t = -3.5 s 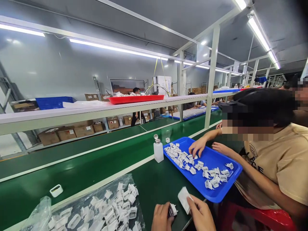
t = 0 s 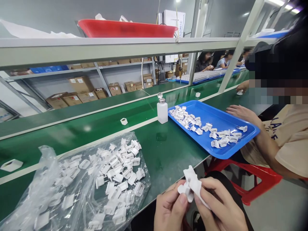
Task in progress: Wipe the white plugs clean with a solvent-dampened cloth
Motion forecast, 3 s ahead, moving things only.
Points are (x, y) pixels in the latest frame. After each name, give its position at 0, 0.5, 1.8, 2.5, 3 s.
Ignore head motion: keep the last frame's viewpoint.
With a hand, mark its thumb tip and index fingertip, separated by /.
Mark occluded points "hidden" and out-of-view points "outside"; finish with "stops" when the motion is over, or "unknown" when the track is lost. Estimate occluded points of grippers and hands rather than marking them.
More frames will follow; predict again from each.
white cleaning cloth: (194, 183) hidden hidden (220, 182) (229, 187)
white two-pin plug: (185, 190) (187, 188) (197, 194) (207, 182) (212, 179)
left hand: (186, 193)/(195, 197) (191, 188)/(198, 196) (208, 204)/(199, 187) (212, 187)/(205, 174) (215, 185)/(209, 173)

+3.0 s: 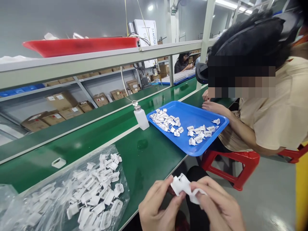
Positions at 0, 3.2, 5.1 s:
white cleaning cloth: (192, 190) (162, 162) hidden
white two-pin plug: hidden (143, 170) (141, 180)
left hand: (180, 191)/(174, 179) (142, 177)/(145, 166) (144, 183)/(144, 177)
right hand: (200, 184)/(191, 186) (163, 158)/(161, 161) unknown

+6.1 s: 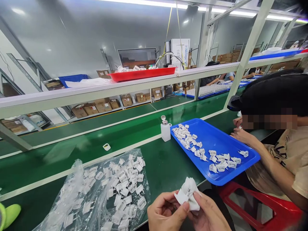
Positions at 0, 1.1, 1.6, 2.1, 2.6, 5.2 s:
white cleaning cloth: (191, 192) (188, 189) (190, 187) (191, 186) (190, 177) (186, 189)
white two-pin plug: (182, 198) (179, 190) hidden hidden hidden hidden
white two-pin plug: hidden hidden hidden hidden (178, 185) (179, 194)
left hand: (189, 203)/(180, 195) (175, 187)/(183, 194) (201, 179)/(200, 162) (134, 193)/(140, 199) (176, 190)/(178, 192) (185, 198)/(177, 197)

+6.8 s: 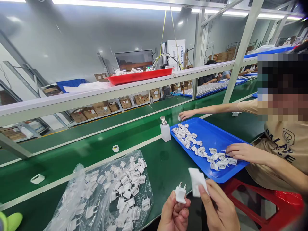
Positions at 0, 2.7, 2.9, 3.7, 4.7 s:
white cleaning cloth: (197, 181) hidden hidden (188, 169) (184, 190)
white two-pin plug: (146, 204) hidden hidden (174, 180) (174, 181)
left hand: (175, 190)/(181, 196) (151, 189)/(148, 183) (160, 178)/(160, 180) (170, 183)/(175, 175) (171, 183)/(174, 174)

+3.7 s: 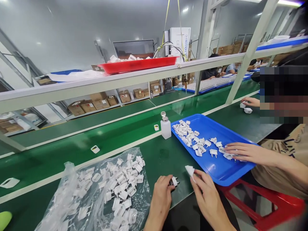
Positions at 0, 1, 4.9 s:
white cleaning cloth: (190, 171) (185, 194) (203, 189)
white two-pin plug: (174, 182) (174, 183) (185, 209)
left hand: (169, 185)/(175, 176) (171, 185)/(173, 174) (176, 205)/(192, 212)
right hand: (190, 181)/(184, 176) (190, 201)/(180, 196) (206, 202)/(198, 198)

